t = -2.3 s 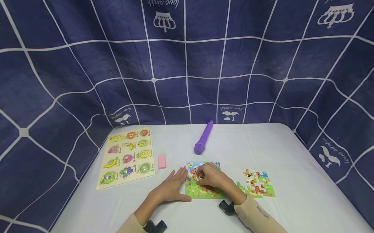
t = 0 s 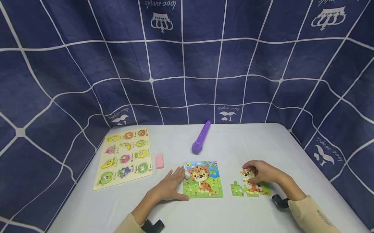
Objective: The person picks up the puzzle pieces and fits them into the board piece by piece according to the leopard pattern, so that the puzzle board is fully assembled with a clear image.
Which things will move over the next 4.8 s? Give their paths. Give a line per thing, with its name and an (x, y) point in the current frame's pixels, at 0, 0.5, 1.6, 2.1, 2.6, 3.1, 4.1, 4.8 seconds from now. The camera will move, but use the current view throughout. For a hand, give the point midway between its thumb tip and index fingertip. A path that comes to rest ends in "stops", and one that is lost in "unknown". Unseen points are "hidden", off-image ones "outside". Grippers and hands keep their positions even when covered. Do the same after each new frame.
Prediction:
leopard face puzzle piece: (248, 175) (247, 175) (248, 174) (248, 172) (246, 172) (244, 172) (222, 174) (210, 174)
right hand: (246, 179) (247, 179) (250, 179) (249, 174) (248, 175) (245, 175) (222, 177) (211, 178)

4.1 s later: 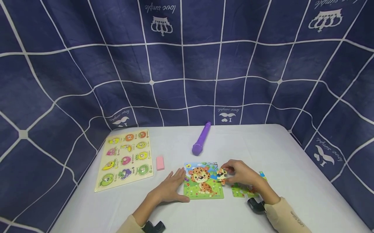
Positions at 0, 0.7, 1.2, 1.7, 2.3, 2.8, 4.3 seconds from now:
leopard face puzzle piece: (223, 175) (210, 175) (204, 176) (202, 177) stops
right hand: (222, 178) (211, 179) (204, 180) stops

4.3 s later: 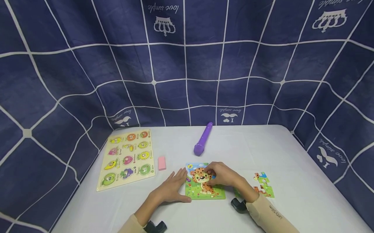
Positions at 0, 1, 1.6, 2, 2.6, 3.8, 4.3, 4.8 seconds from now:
right hand: (204, 181) (219, 183) (245, 181) (250, 180) (265, 182) stops

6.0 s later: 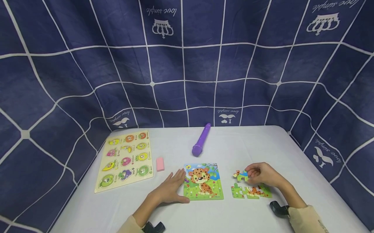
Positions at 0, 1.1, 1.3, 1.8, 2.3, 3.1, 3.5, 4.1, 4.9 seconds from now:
blue and green puzzle piece: (243, 176) (215, 177) stops
right hand: (246, 179) (215, 182) (215, 182) (214, 183) (214, 184) (216, 180) (218, 182) (223, 183) (236, 194)

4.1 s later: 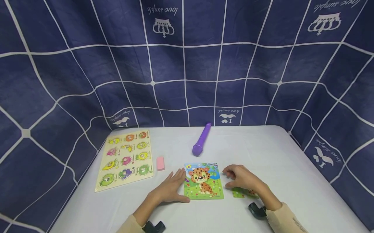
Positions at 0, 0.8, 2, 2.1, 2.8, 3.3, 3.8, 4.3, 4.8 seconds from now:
green grass corner puzzle piece: (237, 194) (237, 190) (237, 187) (237, 187) (233, 187) (219, 186) (201, 189) (198, 189) (193, 190)
right hand: (224, 183) (236, 194) (238, 191) (238, 191) (233, 190) (220, 189) (202, 191) (197, 192) (192, 193)

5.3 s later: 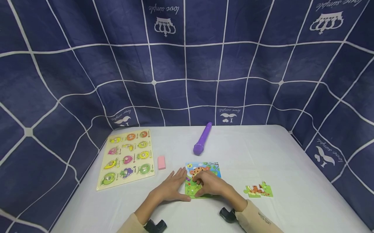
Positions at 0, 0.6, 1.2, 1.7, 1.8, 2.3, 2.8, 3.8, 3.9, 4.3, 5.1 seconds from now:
right hand: (192, 192) (191, 192) (191, 191) (191, 189) (192, 189) (195, 189) (209, 190) (245, 192) (246, 192) (254, 196) (258, 198)

